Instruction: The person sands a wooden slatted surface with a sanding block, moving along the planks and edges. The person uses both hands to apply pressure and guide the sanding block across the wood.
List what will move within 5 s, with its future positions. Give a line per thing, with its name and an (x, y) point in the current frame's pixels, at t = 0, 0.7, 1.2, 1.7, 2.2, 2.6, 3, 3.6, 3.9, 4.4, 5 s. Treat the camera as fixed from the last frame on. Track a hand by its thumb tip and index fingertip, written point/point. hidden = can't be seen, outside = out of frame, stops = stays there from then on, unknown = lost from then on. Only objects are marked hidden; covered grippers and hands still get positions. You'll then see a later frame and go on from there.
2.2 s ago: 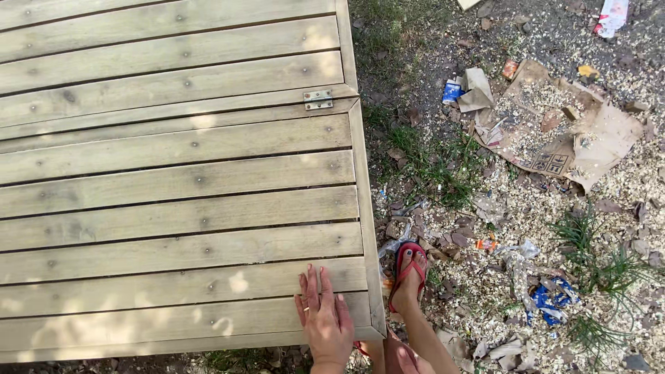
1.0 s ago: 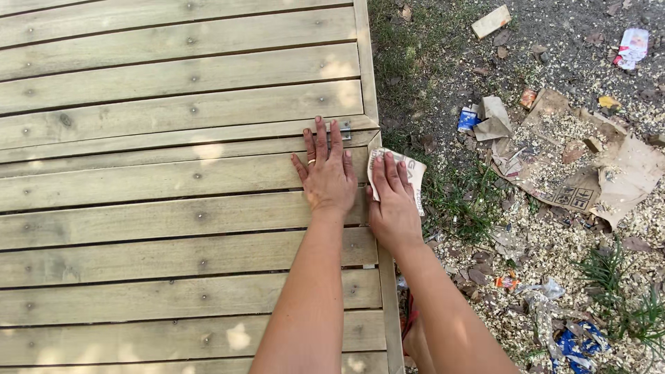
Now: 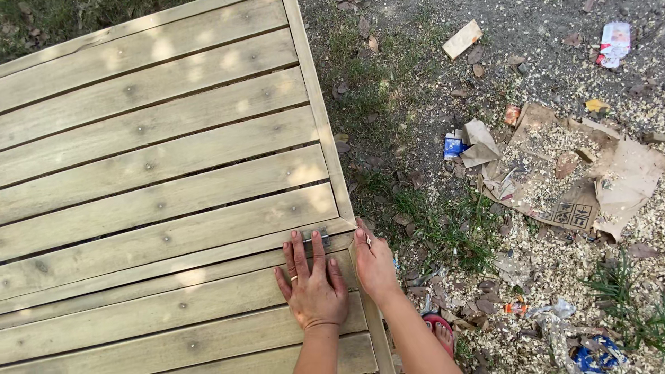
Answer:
reddish-brown sandpaper sheet with white backing: (368, 240) (368, 248) (376, 289) (378, 289) (369, 262) (374, 269) (383, 297) (367, 248) (381, 285) (369, 261) (369, 270)
left hand: (331, 260)/(315, 233) (327, 271)/(311, 242) (325, 271)/(309, 242) (323, 270)/(307, 240) (323, 269)/(306, 241) (324, 270)/(308, 241) (327, 269)/(311, 240) (327, 269)/(311, 239) (327, 268)/(311, 239) (325, 270)/(308, 241) (321, 271)/(304, 242)
right hand: (362, 244)/(360, 238) (364, 251)/(357, 243) (365, 267)/(358, 254) (364, 268)/(356, 254) (361, 257)/(354, 244) (365, 258)/(353, 247) (371, 277)/(360, 261) (364, 253)/(354, 240) (370, 269)/(357, 254) (362, 260)/(351, 250) (362, 261)/(355, 248)

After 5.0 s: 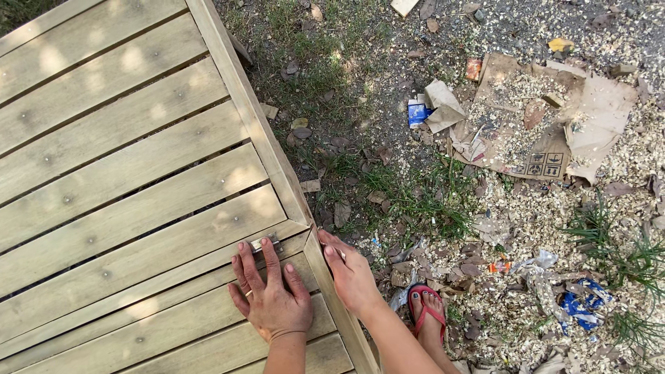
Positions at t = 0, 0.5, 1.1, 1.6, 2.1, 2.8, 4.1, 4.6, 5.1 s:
reddish-brown sandpaper sheet with white backing: (340, 253) (347, 276) hidden hidden hidden (349, 276) hidden (363, 357) hidden
left hand: (288, 265)/(265, 239) (289, 264)/(266, 238) (289, 264)/(267, 236) (288, 265)/(266, 238) (290, 268)/(268, 242) (289, 272)/(267, 245) (289, 274)/(266, 246) (280, 279)/(258, 253) (280, 273)/(257, 245)
right hand: (330, 247)/(324, 234) (333, 257)/(327, 242) (390, 280)/(395, 266) (403, 287)/(408, 271) (364, 323)/(357, 303) (340, 279)/(333, 264) (408, 288)/(414, 278) (350, 326)/(346, 301) (411, 301)/(406, 277)

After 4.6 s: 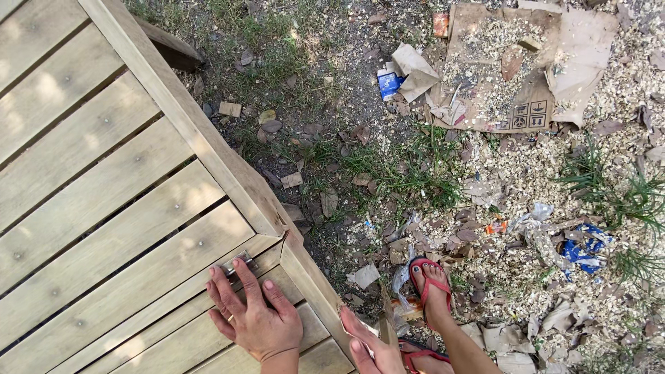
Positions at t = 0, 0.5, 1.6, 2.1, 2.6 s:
reddish-brown sandpaper sheet with white backing: (366, 341) hidden outside (414, 273) (322, 190)
left hand: (267, 280)/(238, 258) (265, 274)/(235, 250) outside/(350, 354) (411, 303)/(387, 255) (327, 228)/(305, 195)
right hand: (348, 313)/(341, 288) (409, 274)/(400, 251) outside/(380, 373) (420, 252)/(389, 207) (304, 196)/(287, 161)

